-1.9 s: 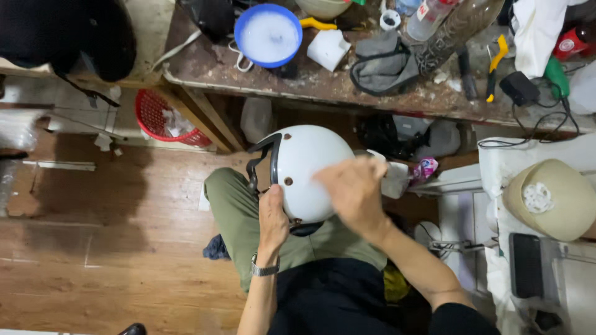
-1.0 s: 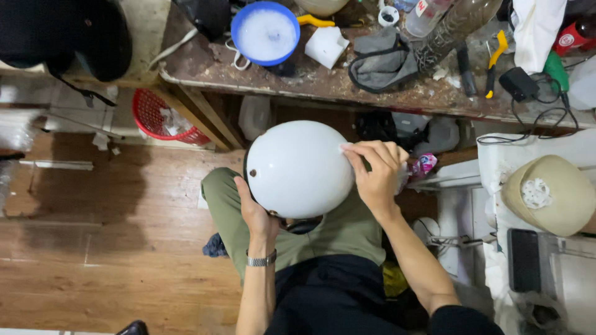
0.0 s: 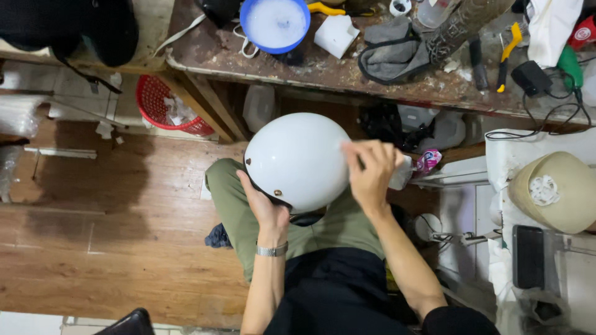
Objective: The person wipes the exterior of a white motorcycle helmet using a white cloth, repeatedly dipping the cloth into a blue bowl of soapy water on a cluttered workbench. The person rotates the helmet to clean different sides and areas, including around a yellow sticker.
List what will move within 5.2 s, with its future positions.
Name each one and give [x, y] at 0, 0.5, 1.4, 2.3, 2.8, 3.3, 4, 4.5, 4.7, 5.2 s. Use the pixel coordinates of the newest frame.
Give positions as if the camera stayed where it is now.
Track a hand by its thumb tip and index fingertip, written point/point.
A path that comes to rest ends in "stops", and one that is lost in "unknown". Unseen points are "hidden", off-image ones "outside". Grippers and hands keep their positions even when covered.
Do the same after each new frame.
white motorcycle helmet: [298, 164] [289, 164] [287, 157] [286, 158] [287, 162] [286, 159] [292, 160] [287, 163] [287, 161] [292, 168]
small white cleaning pad: [343, 146] [329, 159] [326, 146] [301, 174] [330, 135] [309, 167] [305, 158] [334, 141] [318, 177] [312, 171]
left hand: [236, 170]/[262, 157] [235, 190]/[255, 175] [236, 186]/[253, 176] [224, 180]/[242, 168] [227, 182]/[242, 171] [225, 179]/[242, 168] [235, 175]/[253, 164] [227, 183]/[242, 171] [226, 181]/[243, 168] [240, 175]/[262, 164]
right hand: [349, 153]/[348, 155] [332, 166]/[333, 170] [336, 151]/[337, 159] [310, 181]/[306, 180] [338, 143]/[336, 144] [318, 170]/[314, 173] [314, 160]/[311, 163] [342, 148]/[341, 148] [326, 176]/[327, 185] [321, 178]/[316, 176]

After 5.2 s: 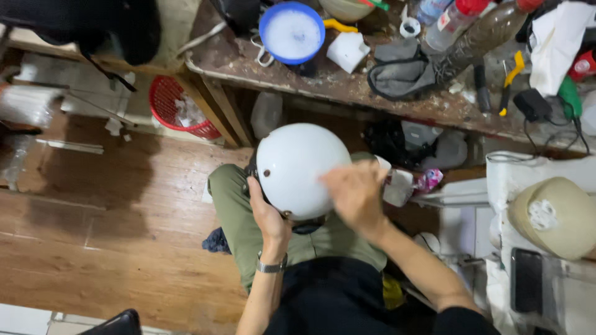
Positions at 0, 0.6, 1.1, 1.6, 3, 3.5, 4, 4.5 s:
white motorcycle helmet: [302, 174] [306, 179] [319, 186] [317, 185] [281, 167] [279, 178] [284, 177] [279, 177]
small white cleaning pad: [321, 179] [313, 167] [306, 167] [339, 155] [320, 146] [308, 185] [326, 152] [313, 181]
left hand: [252, 177]/[274, 168] [276, 192]/[293, 212] [283, 193]/[294, 217] [281, 193]/[295, 207] [239, 184]/[267, 165] [224, 190]/[245, 177] [230, 196]/[250, 186] [232, 190]/[250, 181]
right hand: [329, 185]/[325, 184] [319, 170]/[315, 172] [309, 169]/[308, 171] [344, 161]/[345, 161] [326, 153]/[327, 153] [314, 189]/[312, 192] [332, 156]/[333, 159] [319, 188]/[317, 189]

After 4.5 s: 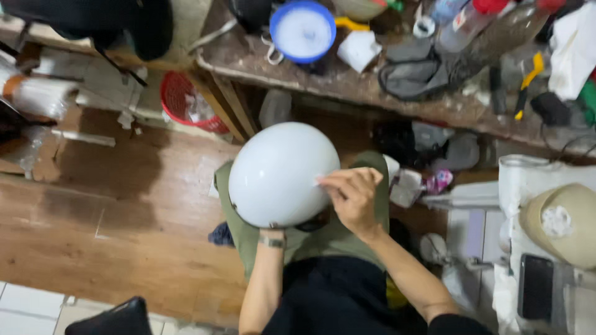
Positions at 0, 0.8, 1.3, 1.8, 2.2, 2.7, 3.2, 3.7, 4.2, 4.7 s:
white motorcycle helmet: [284, 175] [282, 182] [293, 180] [290, 181] [300, 177] [282, 165] [279, 161] [296, 171] [307, 179] [312, 177]
small white cleaning pad: [318, 181] [340, 163] [317, 198] [334, 163] [350, 163] [330, 177] [334, 154] [324, 187] [312, 197] [337, 182]
left hand: [237, 186]/[256, 178] [246, 192]/[261, 188] [274, 175]/[291, 171] [276, 183]/[291, 181] [268, 181]/[287, 171] [293, 201]/[290, 183] [300, 208]/[295, 190] [305, 216]/[311, 195] [309, 218]/[319, 198] [307, 220]/[317, 199]
right hand: [324, 188]/[321, 189] [346, 170]/[344, 170] [323, 202]/[321, 205] [339, 171]/[339, 170] [355, 168]/[354, 167] [336, 182]/[332, 181] [342, 161]/[339, 160] [336, 184]/[326, 187] [318, 205]/[316, 200] [343, 184]/[342, 187]

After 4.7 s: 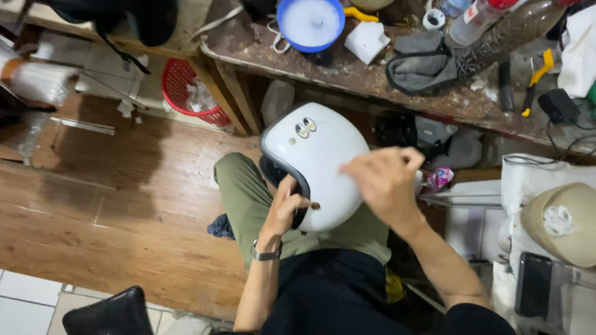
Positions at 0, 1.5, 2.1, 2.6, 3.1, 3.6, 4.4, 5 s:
white motorcycle helmet: [315, 166] [303, 159] [307, 163] [308, 164] [302, 169] [303, 179] [302, 173] [307, 171]
small white cleaning pad: [341, 169] [346, 165] [356, 180] [340, 207] [334, 189] [333, 12] outside [355, 168]
left hand: [309, 209]/[320, 188] [295, 193]/[296, 179] [296, 196]/[297, 187] [297, 200]/[298, 185] [297, 202]/[295, 186] [292, 212]/[286, 216] [292, 205]/[290, 206] [299, 203]/[298, 188]
right hand: [347, 171]/[346, 175] [351, 173]/[350, 170] [360, 189]/[362, 185] [343, 215]/[344, 214] [334, 198]/[335, 199] [329, 21]/[326, 13] outside [358, 176]/[359, 176]

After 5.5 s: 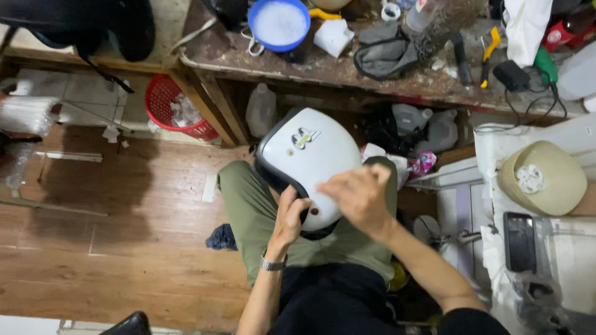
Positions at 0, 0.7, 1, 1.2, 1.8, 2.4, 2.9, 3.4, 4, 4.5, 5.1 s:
white motorcycle helmet: [308, 168] [315, 172] [312, 173] [316, 171] [317, 172] [314, 173] [318, 172] [312, 175] [320, 177] [320, 176] [317, 173]
small white cleaning pad: [319, 188] [308, 166] [318, 190] [296, 165] [309, 151] [302, 161] [313, 170] [323, 185] [331, 179] [328, 168] [343, 172]
left hand: [308, 206]/[303, 190] [321, 216]/[320, 215] [324, 215]/[321, 211] [328, 215]/[322, 213] [336, 220]/[326, 217] [340, 221]/[328, 216] [338, 223]/[327, 220] [334, 221]/[322, 219] [333, 223]/[321, 222] [335, 223]/[324, 222] [323, 214]/[323, 206]
right hand: [325, 195]/[323, 193] [308, 173]/[310, 172] [325, 196]/[329, 194] [299, 170]/[304, 167] [308, 156]/[315, 157] [301, 167]/[306, 166] [313, 172]/[313, 174] [327, 188]/[328, 187] [334, 183]/[337, 182] [334, 171]/[335, 172] [346, 177]/[348, 180]

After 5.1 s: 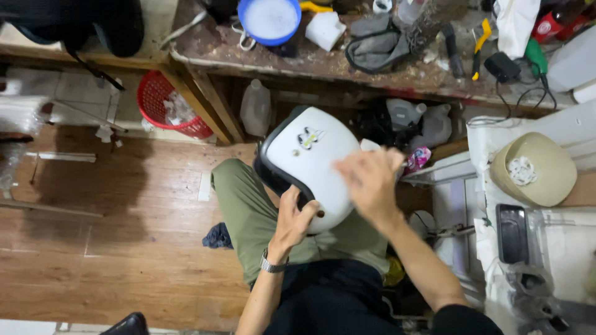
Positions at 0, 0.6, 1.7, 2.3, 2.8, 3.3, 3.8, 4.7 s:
white motorcycle helmet: [309, 168] [305, 168] [306, 164] [307, 163] [306, 169] [298, 181] [296, 167] [292, 162]
small white cleaning pad: [334, 166] [334, 170] [316, 179] [317, 133] [367, 99] outside outside outside
left hand: [316, 209]/[316, 201] [295, 195]/[305, 197] [296, 194]/[296, 211] [324, 204]/[311, 213] [293, 196]/[294, 212] [284, 198]/[280, 215] [285, 184]/[280, 200] [283, 179]/[270, 197]
right hand: [337, 171]/[339, 174] [336, 173]/[340, 178] [322, 187]/[315, 182] [316, 137]/[325, 141] [372, 109]/[370, 102] outside outside outside

